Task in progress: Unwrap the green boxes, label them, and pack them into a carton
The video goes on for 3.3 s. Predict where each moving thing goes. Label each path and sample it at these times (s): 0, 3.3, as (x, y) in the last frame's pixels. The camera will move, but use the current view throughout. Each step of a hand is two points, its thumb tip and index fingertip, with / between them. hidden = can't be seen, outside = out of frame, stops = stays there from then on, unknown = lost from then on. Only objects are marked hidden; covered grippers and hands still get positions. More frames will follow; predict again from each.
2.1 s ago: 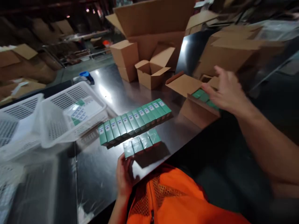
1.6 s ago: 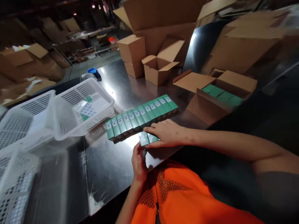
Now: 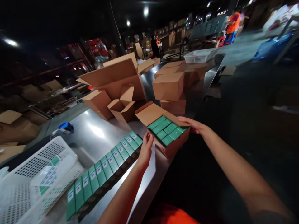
long row of green boxes: (104, 174) (107, 169)
small brown carton: (168, 138) (169, 115)
left hand: (153, 133)/(150, 131) (42, 210)/(59, 200)
right hand: (176, 119)/(172, 120) (123, 129)/(125, 128)

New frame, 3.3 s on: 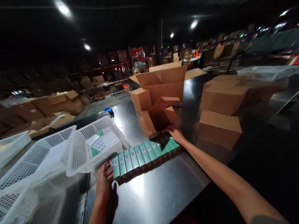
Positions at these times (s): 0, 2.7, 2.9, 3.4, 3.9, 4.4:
long row of green boxes: (146, 156) (130, 170) (125, 171) (126, 170) (120, 174) (120, 174)
short bunch of labeled green boxes: hidden hidden hidden hidden (182, 172) (181, 136)
small brown carton: (161, 119) (161, 119) (161, 119) (161, 119) (164, 132) (180, 142)
left hand: (102, 163)/(108, 162) (65, 189)/(86, 180) (70, 185)/(89, 174) (125, 147)/(122, 145) (154, 127)/(154, 132) (162, 131)/(166, 137)
right hand: (164, 127)/(164, 126) (160, 176)/(157, 151) (153, 176)/(150, 153) (151, 171)/(150, 155) (178, 169)/(170, 150) (175, 138)/(178, 129)

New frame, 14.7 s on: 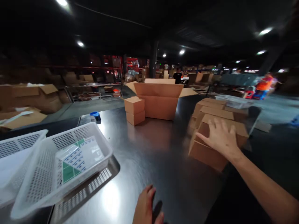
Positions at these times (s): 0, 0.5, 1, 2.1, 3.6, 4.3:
small brown carton: (135, 105) (131, 105) (143, 126) (155, 198) (156, 191) (157, 197)
right hand: (195, 130)/(204, 120) (130, 110)/(131, 101) (143, 132)/(142, 122) (159, 207)/(155, 175) (160, 135)/(153, 128) (185, 202)/(173, 193)

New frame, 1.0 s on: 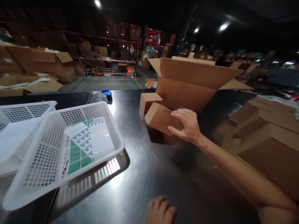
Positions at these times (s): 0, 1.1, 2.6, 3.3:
small brown carton: (164, 121) outside (177, 218) outside
left hand: (177, 218)/(177, 210) outside/(145, 202) outside/(142, 205) outside/(171, 173)
right hand: (167, 130)/(166, 116) outside/(185, 208) (210, 155)/(195, 137) outside

